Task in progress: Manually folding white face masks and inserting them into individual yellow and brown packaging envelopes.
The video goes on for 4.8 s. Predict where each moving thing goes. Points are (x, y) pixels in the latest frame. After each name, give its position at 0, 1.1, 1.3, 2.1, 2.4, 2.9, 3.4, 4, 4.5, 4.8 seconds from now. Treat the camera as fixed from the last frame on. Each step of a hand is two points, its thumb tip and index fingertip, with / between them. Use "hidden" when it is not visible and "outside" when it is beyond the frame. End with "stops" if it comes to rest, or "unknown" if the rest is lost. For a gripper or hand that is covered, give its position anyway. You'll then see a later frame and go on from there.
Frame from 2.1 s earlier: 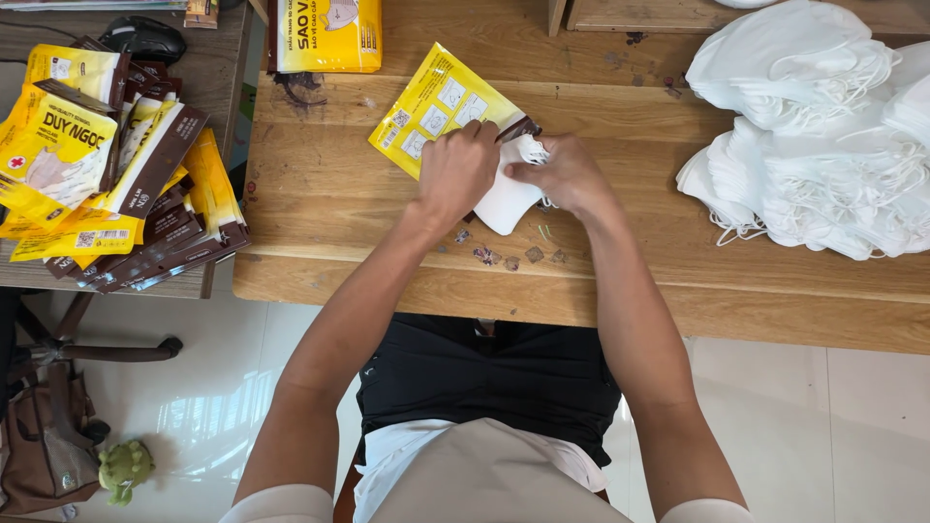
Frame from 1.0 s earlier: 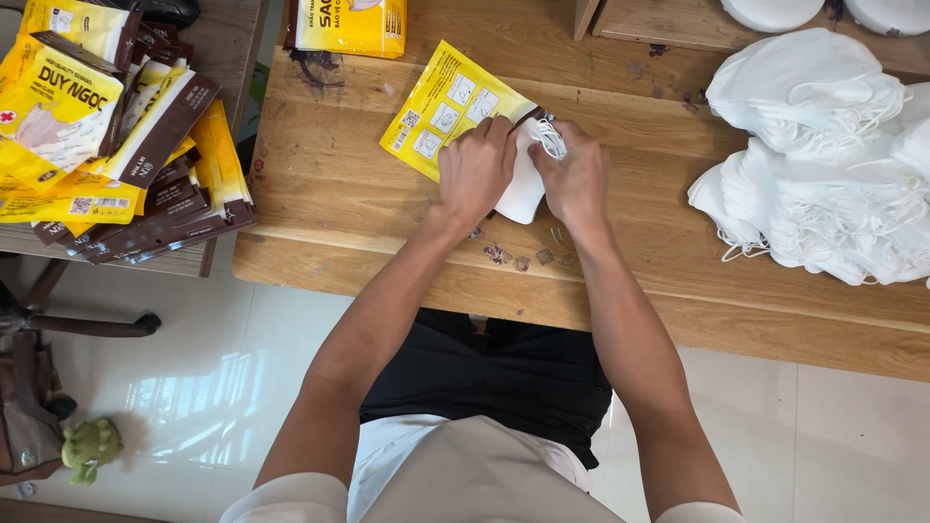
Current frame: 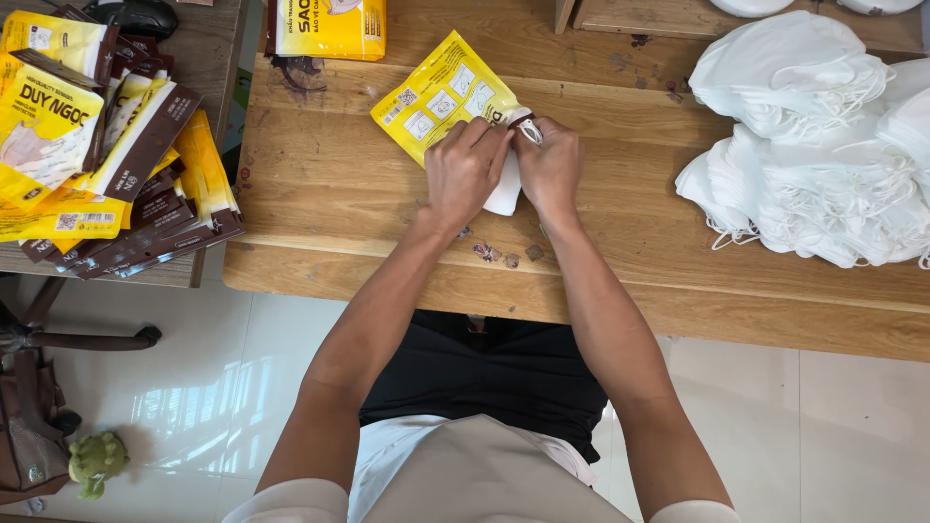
yellow and brown Duy Ngoc envelope: (450, 108) (490, 74) (487, 77) (458, 70) (464, 73) (464, 86) (469, 103) (455, 114) (454, 121) (455, 123)
bunch of folded white face masks: (504, 167) (520, 134) (520, 145) (500, 141) (501, 137) (499, 137) hidden hidden hidden hidden
left hand: (510, 129)/(505, 136) (465, 120)/(423, 110) (509, 134)/(474, 105) (486, 135)/(449, 98) (486, 146)/(459, 114) (492, 148)/(462, 122) (502, 161)/(477, 137) (476, 161)/(464, 150) (469, 164)/(463, 154) (494, 187)/(473, 156)
right hand: (515, 133)/(514, 135) (559, 108)/(567, 99) (558, 112)/(566, 97) (510, 157)/(514, 123) (508, 135)/(521, 110) (506, 124)/(511, 117) (499, 128)/(507, 125) (492, 127)/(489, 130) (497, 142)/(501, 139) (498, 136)/(508, 128)

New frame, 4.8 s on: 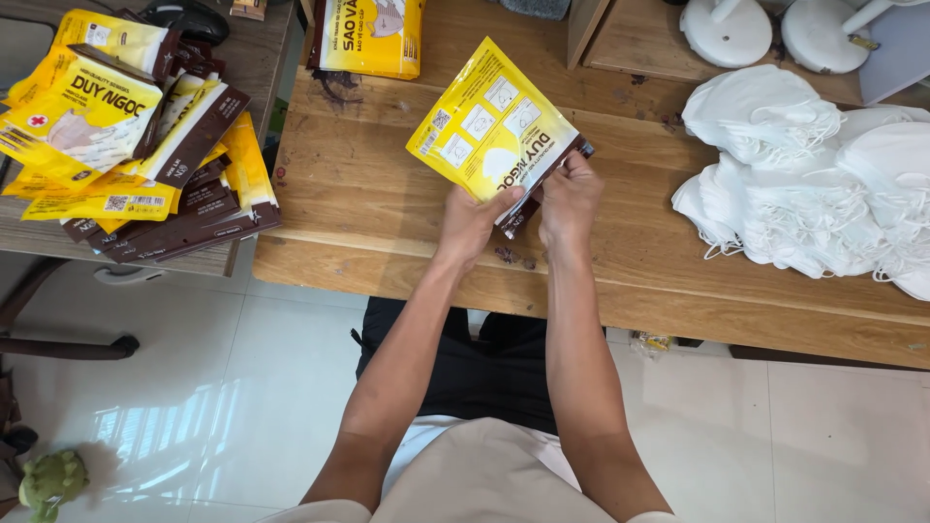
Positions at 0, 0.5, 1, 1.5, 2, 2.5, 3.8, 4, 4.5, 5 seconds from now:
yellow and brown Duy Ngoc envelope: (497, 137) (486, 143) (498, 145) (507, 148) (510, 166) (507, 156) (516, 210) (532, 252) (541, 287) (544, 277)
left hand: (534, 191)/(512, 165) (519, 186)/(494, 157) (524, 202)/(502, 165) (520, 211)/(505, 163) (510, 231)/(503, 173) (507, 211)/(496, 165) (533, 321)/(527, 341) (510, 260)/(490, 207) (523, 236)/(517, 219) (514, 244)/(508, 236)
right hand: (532, 151)/(539, 144) (534, 159)/(533, 158) (568, 167)/(555, 164) (558, 196)/(569, 149) (565, 216)/(566, 183) (570, 200)/(572, 189) (575, 203)/(561, 204) (571, 228)/(559, 212) (610, 265)/(609, 211) (610, 230)/(607, 235)

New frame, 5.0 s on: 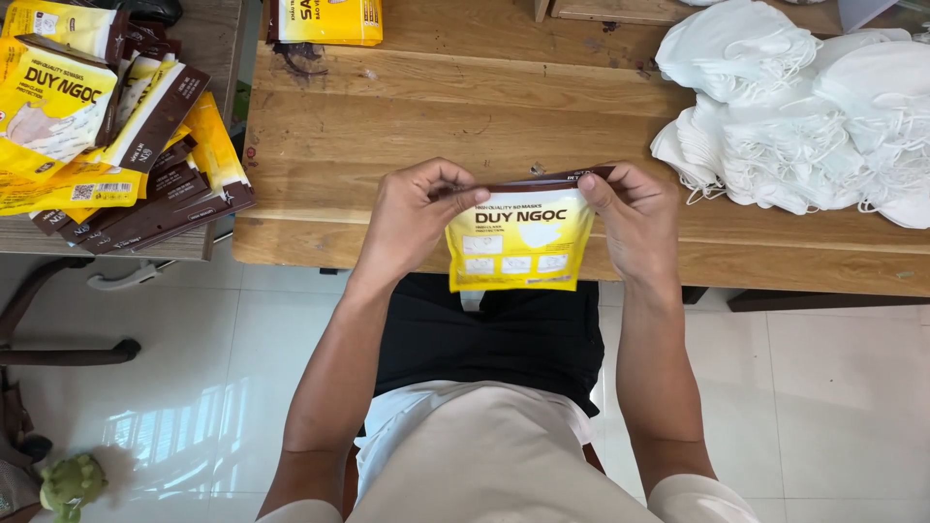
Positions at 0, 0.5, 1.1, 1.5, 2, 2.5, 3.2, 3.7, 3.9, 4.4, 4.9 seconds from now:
yellow and brown Duy Ngoc envelope: (522, 230) (517, 234) (504, 233) (502, 232) (503, 232) (507, 230) (499, 228) (500, 224) (502, 226) (497, 230) (491, 230)
left hand: (487, 197)/(480, 189) (485, 208)/(483, 193) (494, 208)/(504, 198) (488, 198)/(498, 195) (490, 205)/(503, 198) (490, 191)/(500, 186) (457, 198)/(459, 192) (459, 196)/(465, 189) (464, 200)/(471, 189) (475, 190)/(471, 189) (479, 184)/(473, 186)
right hand: (584, 176)/(583, 182) (562, 193)/(570, 190) (535, 198)/(545, 194) (521, 200)/(527, 191) (515, 212)/(517, 197) (521, 205)/(534, 182) (529, 207)/(538, 178) (522, 190)/(529, 181) (528, 199)/(539, 159) (512, 188)/(501, 184) (503, 196)/(498, 191)

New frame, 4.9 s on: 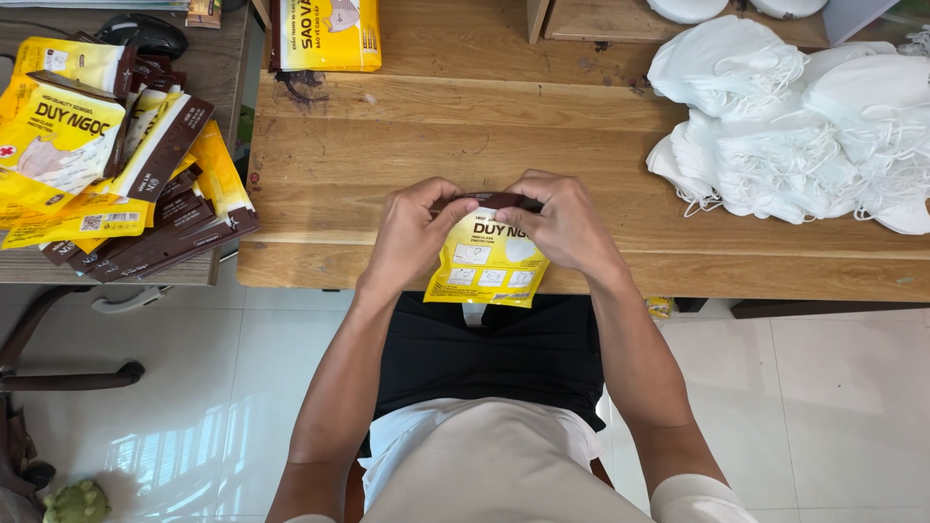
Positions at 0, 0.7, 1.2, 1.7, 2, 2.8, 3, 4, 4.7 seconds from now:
yellow and brown Duy Ngoc envelope: (490, 248) (489, 253) (495, 250) (488, 250) (481, 250) (479, 233) (479, 234) (455, 163) (320, 5)
left hand: (477, 204)/(472, 206) (471, 214)/(477, 210) (476, 208)/(482, 208) (488, 220)/(487, 208) (470, 208)/(475, 216) (456, 240)/(452, 219) (450, 243)/(440, 227) (436, 193)/(414, 170) (304, 12)/(261, 17)
right hand: (501, 215)/(495, 210) (518, 225)/(514, 222) (513, 225)/(509, 220) (508, 232)/(512, 226) (521, 231)/(526, 228) (532, 202)/(538, 200) (531, 212)/(541, 212) (490, 180)/(499, 167) (498, 187)/(499, 182)

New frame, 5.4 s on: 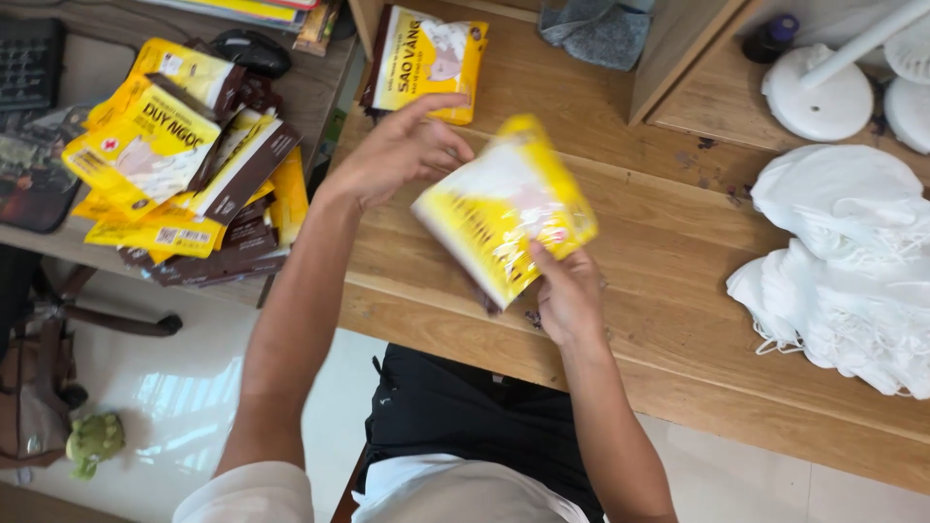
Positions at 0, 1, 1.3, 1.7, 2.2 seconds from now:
yellow and brown Duy Ngoc envelope: (506, 214) (431, 57) stops
left hand: (444, 149)/(464, 97) (362, 73)/(367, 62) (369, 66)/(369, 55) (400, 95)/(383, 44) (393, 115)/(410, 58)
right hand: (530, 242)/(537, 220) (466, 85)/(474, 88) (457, 93)/(487, 62) (452, 84)/(485, 57) (442, 108)/(476, 72)

